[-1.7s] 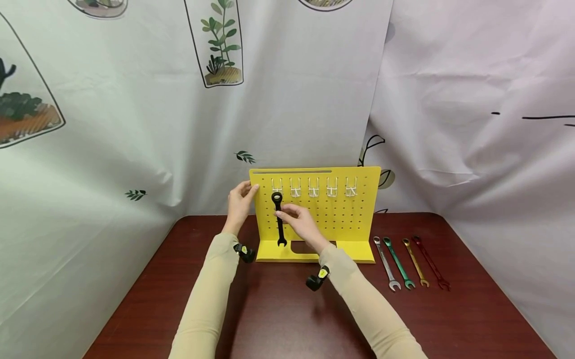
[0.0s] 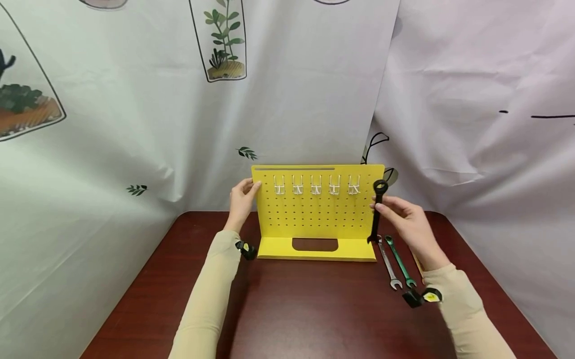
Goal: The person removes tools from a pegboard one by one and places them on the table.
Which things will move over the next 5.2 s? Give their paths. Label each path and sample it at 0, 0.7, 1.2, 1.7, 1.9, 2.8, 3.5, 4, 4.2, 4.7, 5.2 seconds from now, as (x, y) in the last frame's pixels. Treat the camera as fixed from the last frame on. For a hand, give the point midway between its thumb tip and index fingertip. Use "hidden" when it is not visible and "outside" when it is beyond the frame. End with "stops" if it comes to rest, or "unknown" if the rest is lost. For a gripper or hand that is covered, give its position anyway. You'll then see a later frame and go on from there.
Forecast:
black combination wrench: (376, 212) (433, 217) (454, 229) (460, 245) (462, 251) (458, 259) (456, 260) stops
right hand: (375, 204) (433, 205) (456, 212) (459, 228) (460, 234) (454, 244) (452, 247) (452, 250) stops

